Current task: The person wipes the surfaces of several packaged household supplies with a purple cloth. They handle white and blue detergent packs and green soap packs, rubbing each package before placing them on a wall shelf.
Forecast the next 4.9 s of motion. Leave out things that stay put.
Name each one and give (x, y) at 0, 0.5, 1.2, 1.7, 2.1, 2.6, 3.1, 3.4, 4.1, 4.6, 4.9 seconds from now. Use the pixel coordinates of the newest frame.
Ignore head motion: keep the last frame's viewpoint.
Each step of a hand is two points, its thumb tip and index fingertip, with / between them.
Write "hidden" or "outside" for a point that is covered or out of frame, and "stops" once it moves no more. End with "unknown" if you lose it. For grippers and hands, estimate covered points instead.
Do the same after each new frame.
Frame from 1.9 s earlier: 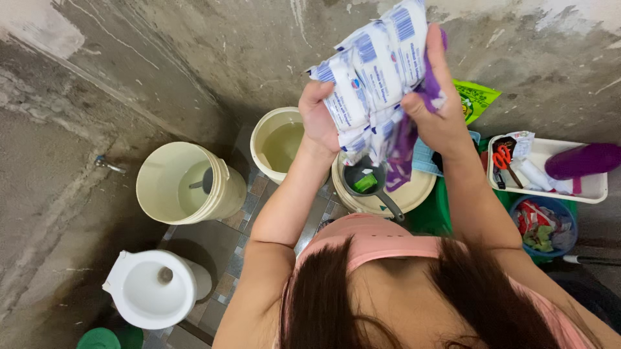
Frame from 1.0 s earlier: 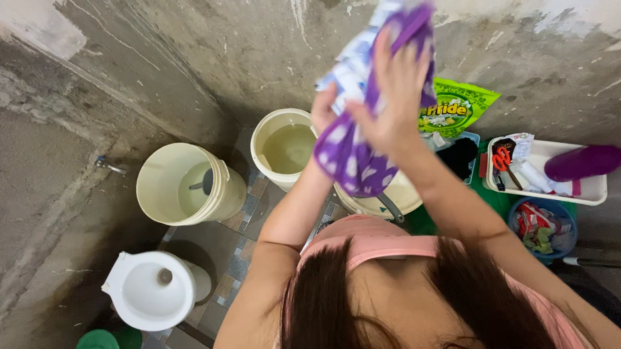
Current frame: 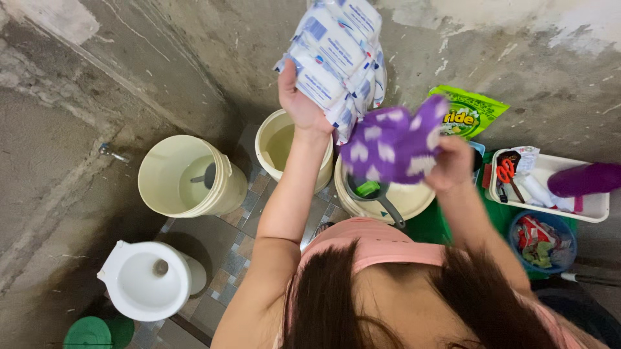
purple cloth with white hearts: (393, 143) (350, 90) (373, 74) (396, 98) (426, 68) (427, 153) (404, 158) (414, 119) (366, 93) (367, 84) (390, 74)
white and blue soap multipack with red FREE label: (335, 63) (351, 33) (341, 80) (354, 65) (397, 67) (398, 99) (386, 97) (367, 102) (332, 89) (338, 84) (366, 106)
left hand: (287, 61)/(319, 29) (315, 88)/(337, 68) (334, 98)/(365, 79) (307, 87)/(345, 60) (433, 121)/(381, 51) (364, 95)/(339, 54) (338, 110)/(348, 87) (334, 105)/(346, 76) (337, 96)/(346, 60) (340, 87)/(338, 57) (354, 94)/(356, 66)
right hand: (439, 135)/(412, 116) (338, 115)/(339, 64) (350, 112)/(358, 75) (374, 117)/(385, 85) (448, 63)/(396, 38) (439, 79)/(403, 60) (414, 81)/(379, 65) (401, 83)/(383, 72) (353, 123)/(353, 93) (353, 102)/(359, 73) (381, 45)/(390, 45)

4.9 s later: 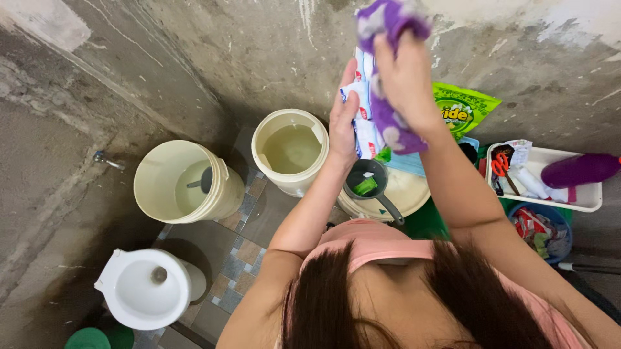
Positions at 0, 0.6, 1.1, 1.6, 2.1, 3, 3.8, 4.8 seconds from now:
purple cloth with white hearts: (386, 73) (388, 62) (405, 90) (422, 42) (381, 44) (423, 100) (448, 80) (428, 58)
white and blue soap multipack with red FREE label: (364, 105) (356, 104) (361, 87) (361, 88) (377, 124) (377, 75) (397, 92) (390, 104)
left hand: (352, 93)/(352, 66) (331, 86)/(344, 59) (328, 93)/(331, 63) (364, 111)/(322, 83) (371, 119)/(349, 94) (358, 79)/(325, 50) (369, 83)/(351, 30) (374, 91)/(375, 76)
right hand: (376, 44)/(385, 45) (372, 43)/(377, 24) (379, 96)/(397, 71) (390, 60)/(401, 31) (363, 59)/(366, 35) (377, 124)/(398, 91) (421, 110)/(429, 78) (419, 87)/(403, 81)

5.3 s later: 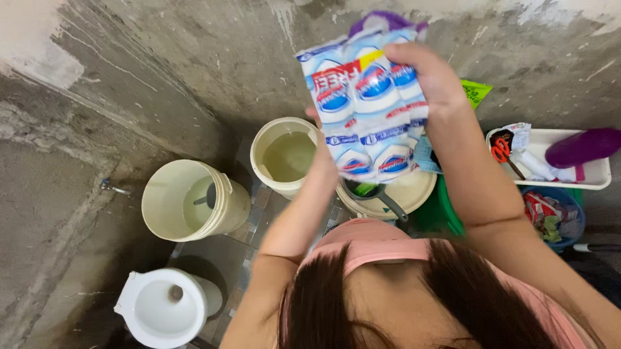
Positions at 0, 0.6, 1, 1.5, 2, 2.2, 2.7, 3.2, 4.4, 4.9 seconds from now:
purple cloth with white hearts: (383, 23) (373, 16) (382, 32) (371, 50) (394, 95) (403, 64) (345, 71) (368, 176) (380, 163) (365, 161)
white and blue soap multipack with red FREE label: (367, 107) (367, 122) (346, 127) (348, 108) (354, 120) (336, 112) (327, 105) (315, 98) (284, 105) (283, 107)
white and blue soap packet strip: hidden (410, 101) (411, 94) (420, 85) (367, 111) (341, 109) (329, 103) (308, 77) (279, 88) (280, 91)
left hand: (309, 104)/(362, 75) (305, 98)/(362, 81) (293, 107)/(356, 80) (298, 91)/(354, 71) (350, 103)/(373, 91) (321, 96)/(354, 77) (324, 92)/(350, 77) (278, 79)/(307, 48) (278, 90)/(282, 55) (281, 98)/(282, 58)
right hand: (393, 52)/(378, 50) (367, 40)/(368, 21) (386, 20)/(385, 8) (397, 20)/(392, 23) (360, 28)/(365, 26) (426, 12)/(404, 10) (353, 90)/(358, 76) (380, 156)/(375, 150) (358, 129)/(362, 119) (363, 121)/(363, 115)

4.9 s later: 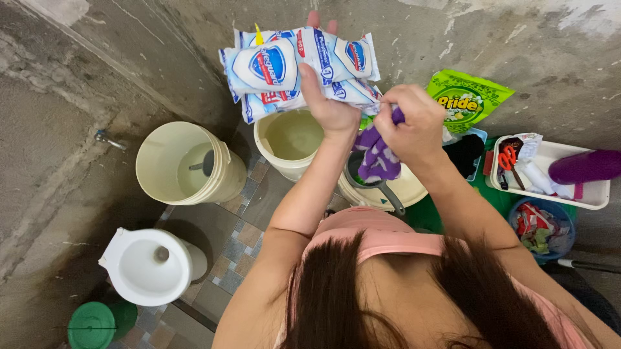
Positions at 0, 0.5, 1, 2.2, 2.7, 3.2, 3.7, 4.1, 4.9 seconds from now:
purple cloth with white hearts: (380, 147) (399, 142) (366, 59) (385, 128) (357, 113) (362, 117) (397, 113) (428, 100) (399, 113)
white and blue soap multipack with red FREE label: (301, 80) (310, 75) (319, 75) (349, 86) (347, 80) (352, 77) (365, 70) (374, 85) (359, 71)
white and blue soap packet strip: (301, 62) (311, 56) (321, 66) (338, 100) (307, 94) (319, 104) (378, 113) (366, 122) (367, 118)
left hand: (302, 69)/(307, 25) (295, 59)/(308, 24) (331, 78)/(360, 55) (336, 79)/(370, 47) (337, 65)/(373, 41) (347, 60)/(373, 33) (367, 78)/(395, 35) (385, 81)/(409, 50) (381, 87)/(394, 79)
right hand: (384, 105)/(386, 98) (423, 71)/(427, 69) (354, 98)/(352, 54) (373, 135)/(388, 95) (357, 156)/(345, 119) (359, 154)/(344, 122) (393, 123)/(394, 77) (436, 73)/(427, 53) (400, 109)/(410, 73)

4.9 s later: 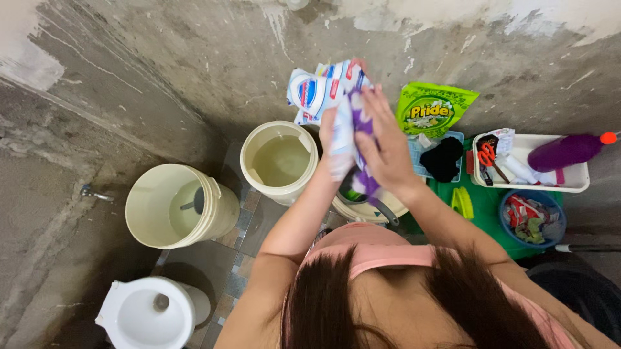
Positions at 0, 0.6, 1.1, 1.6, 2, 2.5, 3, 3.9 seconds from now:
purple cloth with white hearts: (363, 136) (447, 127) (459, 130) (466, 66) (352, 47) (314, 27) (358, 50) (410, 74)
white and blue soap multipack with red FREE label: (325, 99) (369, 100) (418, 94) (351, 89) (329, 88) (296, 67) (302, 68) (325, 32)
white and blue soap packet strip: (340, 141) (367, 87) (459, 88) (389, 97) (344, 124) (320, 98) (327, 73) (373, 10)
left hand: (347, 111)/(359, 102) (382, 108)/(401, 98) (434, 123)/(432, 99) (379, 106)/(384, 90) (351, 112)/(356, 92) (324, 76)/(327, 62) (332, 85)/(335, 68) (363, 34)/(368, 21)
right hand: (363, 132)/(366, 98) (451, 85)/(439, 76) (432, 107)/(440, 75) (486, 26)/(488, 8) (331, 51)/outside (302, 41)/outside outside (407, 32)/(409, 19)

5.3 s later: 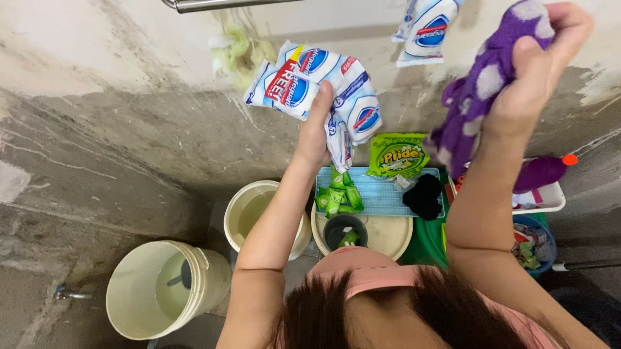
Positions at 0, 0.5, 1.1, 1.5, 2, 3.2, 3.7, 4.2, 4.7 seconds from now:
purple cloth with white hearts: (487, 85) (426, 73) (459, 105) (435, 91) (456, 118) (377, 122) (352, 150) (359, 151) (377, 124)
white and blue soap multipack with red FREE label: (318, 95) (372, 86) (361, 95) (369, 101) (360, 108) (311, 123) (317, 138) (326, 147) (334, 145)
left hand: (328, 87)/(345, 72) (373, 90)/(391, 68) (353, 103)/(380, 64) (352, 102)/(379, 66) (343, 90)/(383, 60) (339, 150)/(339, 134) (339, 157)/(335, 138) (338, 155)/(345, 149) (304, 139)/(331, 121)
right hand: (520, 18)/outside (426, 21)/outside (459, 63)/(473, 37) (423, 85)/(441, 59) (481, 81)/(495, 58) (362, 97)/(374, 66) (332, 111)/(346, 66) (335, 127)/(349, 71) (311, 146)/(296, 109)

